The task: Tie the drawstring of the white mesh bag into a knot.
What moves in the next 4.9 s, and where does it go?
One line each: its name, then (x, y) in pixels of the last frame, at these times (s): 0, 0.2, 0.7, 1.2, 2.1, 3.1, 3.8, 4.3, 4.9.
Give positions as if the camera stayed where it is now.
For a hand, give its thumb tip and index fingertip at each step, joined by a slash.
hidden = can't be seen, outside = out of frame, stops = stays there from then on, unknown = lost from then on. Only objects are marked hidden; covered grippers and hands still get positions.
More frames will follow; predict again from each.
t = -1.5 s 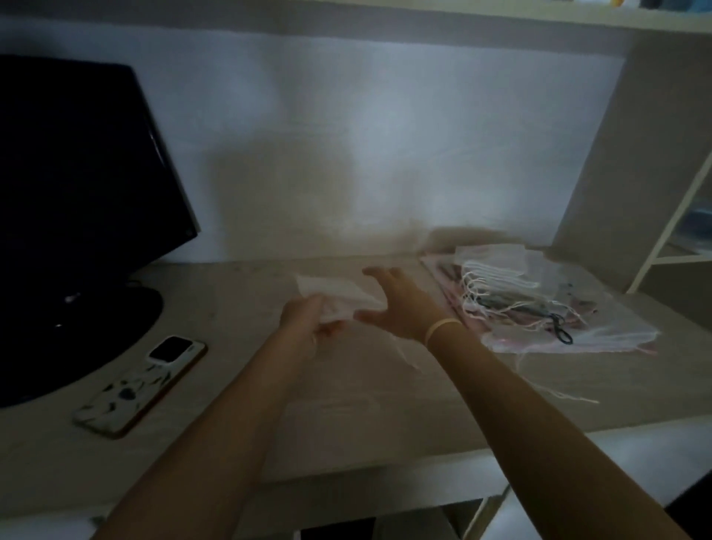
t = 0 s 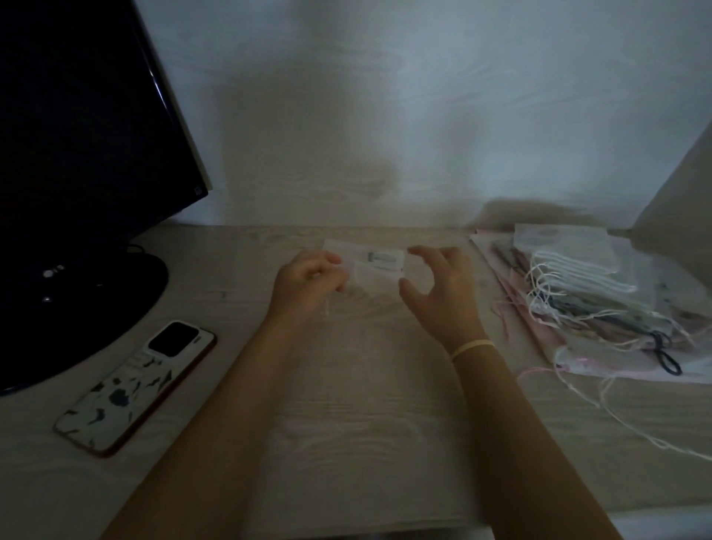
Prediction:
white mesh drawstring bag with dark label: (365, 267) (364, 264) (362, 274) (361, 272) (339, 281) (330, 268) (341, 276) (356, 276) (337, 270)
left hand: (344, 275)/(342, 284) (376, 277)/(373, 292) (381, 314)/(383, 294) (374, 288)/(375, 300) (388, 302)/(393, 319) (349, 273)/(360, 281) (347, 269)/(365, 273) (346, 265)/(361, 268) (365, 277)/(370, 292)
right hand: (399, 281)/(408, 256) (351, 304)/(357, 301) (422, 260)/(412, 251) (383, 318)/(400, 300) (373, 242)/(375, 216) (366, 289)/(370, 302) (364, 283)/(362, 306) (369, 279)/(378, 305) (379, 296)/(372, 286)

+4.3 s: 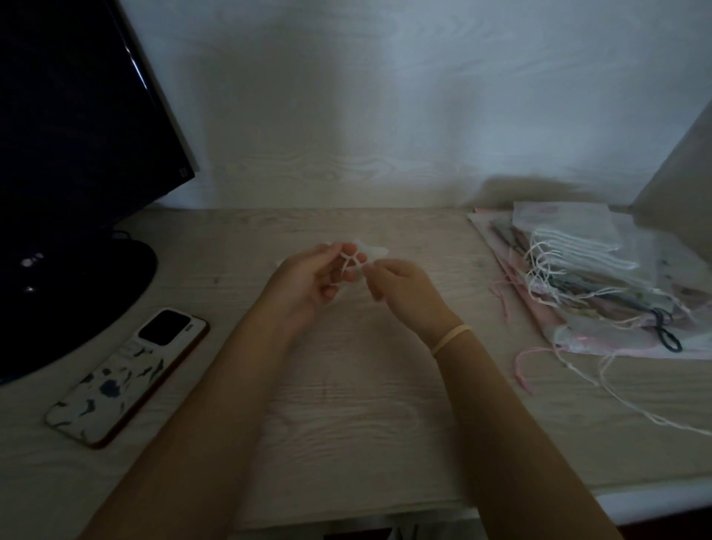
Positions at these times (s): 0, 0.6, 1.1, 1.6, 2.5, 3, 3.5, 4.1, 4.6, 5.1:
white mesh drawstring bag with dark label: (350, 258) (331, 253) (346, 266) (360, 262) (369, 254) (335, 257) (332, 264) (349, 253) (344, 253) (370, 277)
left hand: (340, 247)/(356, 251) (360, 259)/(365, 275) (355, 258)/(366, 272) (341, 258)/(347, 274) (359, 293)/(351, 280) (364, 285)/(359, 284) (364, 304)/(333, 312) (349, 264)/(355, 274) (354, 260)/(360, 269) (363, 267)/(375, 287)
right hand: (364, 262)/(374, 288) (375, 278)/(368, 268) (360, 281)/(359, 291) (432, 234)/(441, 255) (369, 289)/(376, 284) (384, 280)/(381, 274) (359, 304)/(383, 300) (380, 256)/(379, 285) (355, 275)/(360, 294) (388, 251)/(384, 220)

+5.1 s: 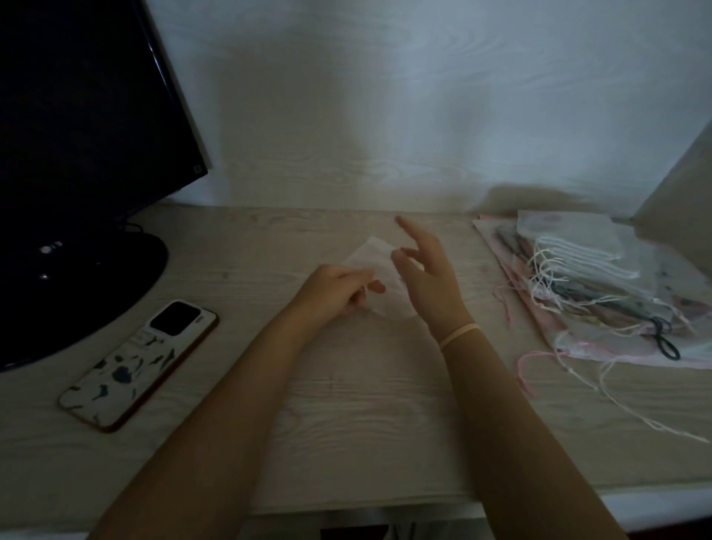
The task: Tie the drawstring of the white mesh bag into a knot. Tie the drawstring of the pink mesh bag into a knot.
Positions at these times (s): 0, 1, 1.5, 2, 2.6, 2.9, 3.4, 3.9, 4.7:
white mesh drawstring bag with dark label: (378, 276) (375, 254) (384, 251) (390, 258) (388, 270) (394, 293) (405, 277) (277, 233) (277, 233)
mesh drawstring bag with pink print: (567, 232) (567, 232) (567, 232) (567, 232) (567, 232) (567, 232) (567, 232) (579, 229) (481, 232)
left hand: (371, 267)/(381, 287) (366, 268)/(348, 268) (369, 278)/(357, 269) (371, 273)/(362, 267) (374, 270)/(367, 266) (347, 277)/(338, 280) (391, 313)/(384, 286) (457, 242)/(452, 236) (456, 245)/(453, 245)
right hand: (396, 252)/(393, 221) (366, 280)/(379, 275) (374, 273)/(373, 270) (375, 275)/(372, 278) (379, 270)/(375, 273) (408, 263)/(405, 260) (445, 253)/(443, 238) (562, 241)/(576, 217) (518, 231)/(513, 230)

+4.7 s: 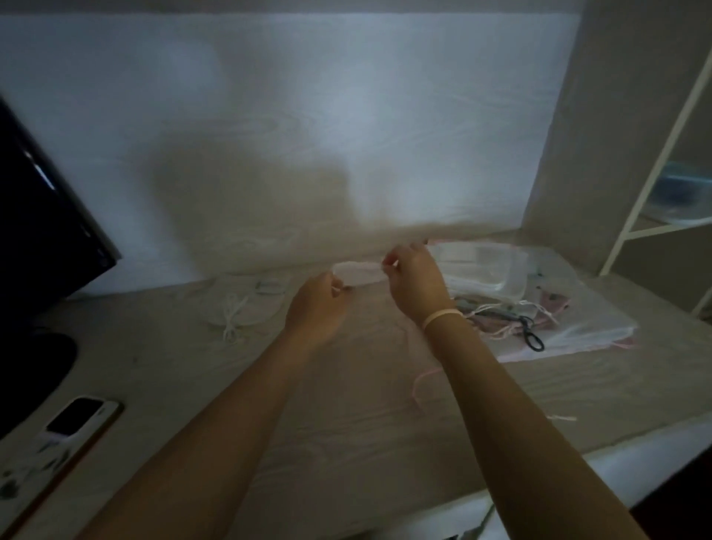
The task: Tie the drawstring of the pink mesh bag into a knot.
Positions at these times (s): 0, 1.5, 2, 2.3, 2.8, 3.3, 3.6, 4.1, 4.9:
mesh drawstring bag with pink print: (362, 273) (271, 300) (267, 296) (273, 296) (275, 294) (264, 291) (269, 290) (277, 297) (269, 296)
left hand: (342, 288)/(342, 288) (242, 310)/(243, 313) (239, 316)/(229, 313) (261, 327)/(257, 335) (227, 324)/(217, 341) (253, 317)/(252, 331) (268, 302)/(272, 313) (289, 340)/(291, 323) (263, 313)/(272, 315)
right hand: (389, 266)/(387, 265) (296, 328)/(314, 322) (305, 310)/(308, 319) (328, 294)/(330, 302) (349, 294)/(353, 304) (304, 310)/(304, 290) (261, 328)/(267, 342) (325, 272)/(307, 280) (273, 338)/(285, 343)

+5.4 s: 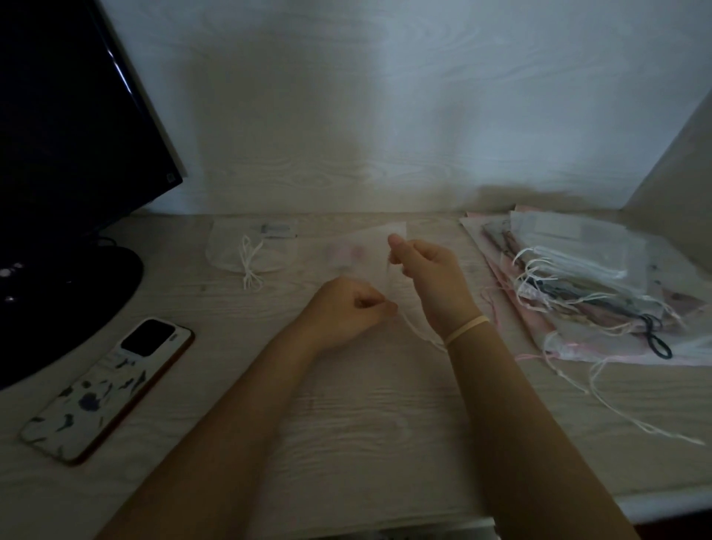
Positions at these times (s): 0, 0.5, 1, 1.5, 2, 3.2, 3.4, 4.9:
mesh drawstring bag with pink print: (362, 252) (355, 242) (355, 240) (356, 246) (352, 247) (352, 247) (347, 246) (358, 256)
left hand: (393, 302)/(389, 316) (365, 266)/(374, 285) (353, 254)/(367, 260) (350, 252)/(363, 252) (352, 259)/(364, 262) (342, 249)/(357, 260) (345, 258)/(358, 272) (356, 279)/(351, 283)
right hand: (394, 236)/(387, 260) (365, 281)/(366, 266) (374, 264)/(374, 275) (369, 263)/(368, 271) (356, 280)/(371, 287) (374, 269)/(375, 275) (405, 251)/(406, 261) (372, 274)/(379, 275)

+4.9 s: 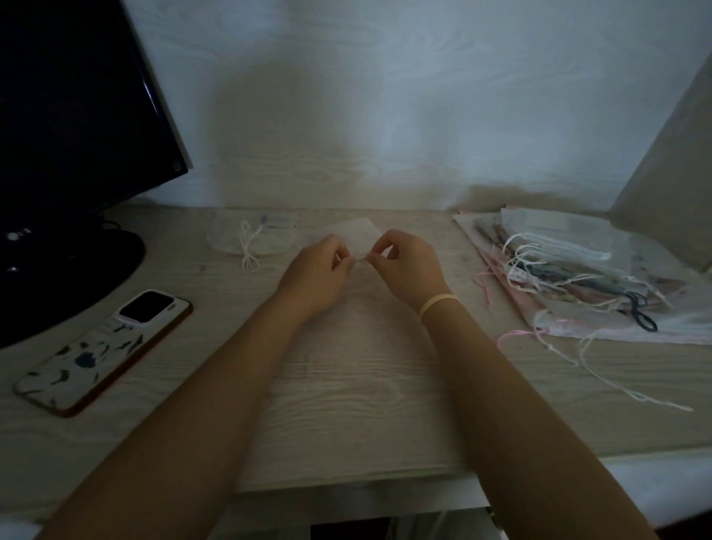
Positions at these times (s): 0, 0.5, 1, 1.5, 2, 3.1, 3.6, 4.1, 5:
mesh drawstring bag with pink print: (354, 236) (355, 239) (361, 247) (352, 241) (355, 248) (357, 250) stops
left hand: (351, 258)/(347, 262) (360, 234)/(367, 243) (370, 267)/(362, 284) (347, 248)/(353, 263) (356, 246)/(343, 243) (358, 259)/(352, 250) (368, 259)/(361, 247) (360, 248)/(349, 239) (342, 280)/(329, 278)
right hand: (367, 253)/(374, 255) (364, 259)/(370, 259) (380, 225)/(369, 204) (360, 256)/(363, 253) (358, 264)/(369, 254) (361, 255)/(360, 255) (367, 257)/(367, 260) (363, 255)/(364, 259) (388, 248)/(388, 244)

